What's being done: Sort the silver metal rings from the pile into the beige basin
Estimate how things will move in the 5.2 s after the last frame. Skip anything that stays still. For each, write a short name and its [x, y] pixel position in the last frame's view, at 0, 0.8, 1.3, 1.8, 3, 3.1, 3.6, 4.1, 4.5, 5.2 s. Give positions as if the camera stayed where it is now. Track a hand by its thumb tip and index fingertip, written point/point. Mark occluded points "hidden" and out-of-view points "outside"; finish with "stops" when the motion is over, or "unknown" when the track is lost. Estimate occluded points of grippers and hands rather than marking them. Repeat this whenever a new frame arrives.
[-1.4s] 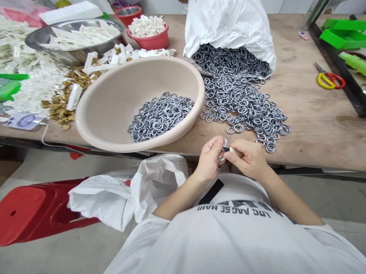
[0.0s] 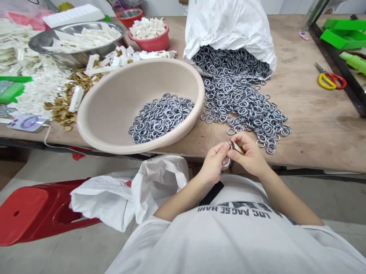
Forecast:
small knife with pale handle: [237, 148] [239, 144] [236, 145] [232, 143] [244, 143] [245, 142] [213, 101] [217, 108] [228, 117] [247, 120]
bunch of silver rings: [227, 158] [228, 159] [226, 159] [224, 158] [228, 157] [230, 159] [198, 121] [173, 114] hidden hidden
left hand: [229, 143]/[228, 153] [231, 144]/[230, 156] [229, 144]/[229, 153] [225, 143]/[224, 154] [231, 142]/[231, 152] [233, 144]/[232, 154] [194, 104]/[199, 114] [180, 114]/[182, 113] [190, 135]/[186, 138] [225, 128]/[223, 117]
right hand: [227, 154]/[231, 147] [233, 147]/[231, 146] [229, 148]/[228, 144] [227, 146]/[225, 144] [231, 148]/[230, 143] [234, 145]/[232, 144] [193, 99]/[194, 103] [206, 109]/[206, 108] [220, 114]/[220, 113] [239, 119]/[240, 122]

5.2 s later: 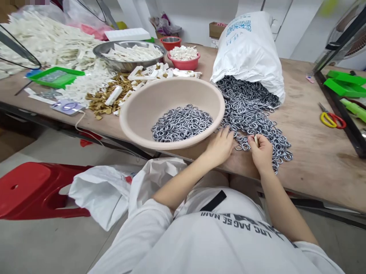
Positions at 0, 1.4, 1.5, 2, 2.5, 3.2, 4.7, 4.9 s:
small knife with pale handle: [256, 140] [253, 143] [253, 143] [251, 142] [252, 144] hidden [253, 151] [252, 154]
bunch of silver rings: hidden [243, 140] [243, 140] [244, 147] [245, 147] [248, 155] [242, 153] [243, 151]
left hand: [236, 143]/[235, 133] [241, 143]/[242, 138] [240, 144]/[243, 138] [246, 150]/[246, 151] [244, 153]/[243, 153] [247, 159]/[245, 161] [245, 152]/[243, 159] [242, 150]/[239, 159]
right hand: [249, 138]/[249, 140] [246, 141]/[243, 145] [245, 141]/[244, 149] [245, 140]/[239, 146] [250, 145]/[248, 148] [250, 145]/[252, 156] [246, 151]/[242, 149] [245, 155]/[245, 154]

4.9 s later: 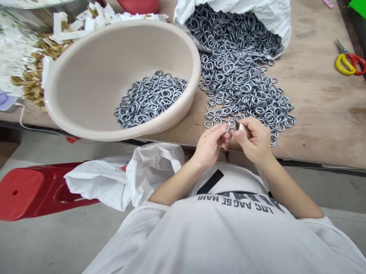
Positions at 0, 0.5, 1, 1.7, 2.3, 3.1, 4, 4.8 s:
small knife with pale handle: [241, 128] [234, 124] [229, 122] [251, 127] [254, 129] [243, 126] [245, 131] [249, 125]
bunch of silver rings: [229, 126] [229, 133] [208, 127] [226, 127] [236, 138] [236, 147] [223, 130] [232, 138]
left hand: [229, 125]/[226, 136] [232, 134]/[226, 145] [211, 129]/[213, 122] [237, 130]/[232, 138] [240, 130]/[235, 143] [241, 139]/[232, 153] [232, 132]/[231, 134] [237, 142]/[238, 150]
right hand: [233, 131]/[233, 129] [236, 126]/[238, 135] [228, 124]/[228, 121] [240, 129]/[239, 125] [243, 130]/[239, 129] [243, 130]/[245, 141] [237, 131]/[234, 139] [241, 129]/[242, 132]

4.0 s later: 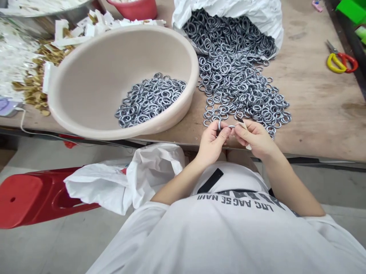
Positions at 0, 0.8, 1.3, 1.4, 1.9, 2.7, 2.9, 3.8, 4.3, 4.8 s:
small knife with pale handle: [243, 126] [246, 121] [236, 136] [236, 136] [228, 116] [242, 124] [239, 129] [232, 136] [231, 138] [227, 131]
bunch of silver rings: [221, 126] [231, 134] [227, 133] [227, 134] [209, 133] [224, 135] [226, 139] [224, 137] [227, 139] [223, 138]
left hand: [230, 128]/[229, 131] [236, 138]/[236, 146] [232, 137]/[229, 147] [232, 137]/[229, 147] [203, 119]/[211, 139] [229, 128]/[229, 136] [230, 130]/[230, 140] [228, 126]/[224, 140] [229, 128]/[226, 143] [229, 130]/[223, 143]
right hand: [235, 127]/[232, 135] [239, 125]/[240, 128] [234, 140]/[239, 147] [234, 140]/[238, 147] [225, 120]/[228, 117] [229, 126]/[229, 125] [228, 133]/[227, 127] [229, 140]/[236, 144] [230, 140]/[236, 147] [233, 128]/[237, 138]

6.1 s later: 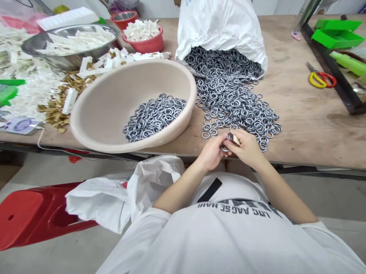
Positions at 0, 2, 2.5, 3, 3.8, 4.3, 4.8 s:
small knife with pale handle: [235, 139] hidden hidden [290, 146] [224, 146] [223, 135] [233, 140]
bunch of silver rings: hidden [219, 134] [216, 134] [220, 137] [220, 140] [203, 142] [222, 146]
left hand: [229, 133]/[232, 142] [217, 137]/[218, 130] [220, 136]/[218, 129] [221, 132]/[220, 139] [223, 136]/[221, 145] [202, 137]/[206, 133] [223, 140]/[224, 150]

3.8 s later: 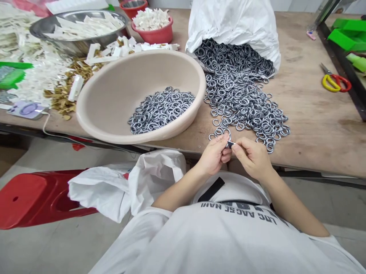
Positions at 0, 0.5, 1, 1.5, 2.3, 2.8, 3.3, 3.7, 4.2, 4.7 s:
small knife with pale handle: [231, 145] [229, 133] [241, 139] [242, 144] [220, 133] [237, 135] [245, 137] [233, 146] [240, 131] [225, 131]
bunch of silver rings: [228, 138] [209, 139] [229, 145] [230, 144] [209, 141] [222, 137] [227, 147] [226, 148] [228, 154] [200, 143]
left hand: [231, 134]/[228, 144] [209, 133]/[213, 130] [231, 138]/[230, 148] [232, 137]/[229, 152] [207, 135]/[212, 138] [225, 136]/[225, 143] [230, 138]/[226, 149] [231, 138]/[223, 147] [231, 143]/[224, 157] [203, 135]/[205, 141]
right hand: [233, 147]/[234, 153] [227, 136]/[227, 132] [232, 142]/[231, 140] [239, 144]/[240, 151] [218, 136]/[218, 127] [226, 135]/[231, 135] [237, 135]/[230, 137] [229, 150]/[236, 156] [239, 133]/[239, 142] [224, 133]/[227, 132]

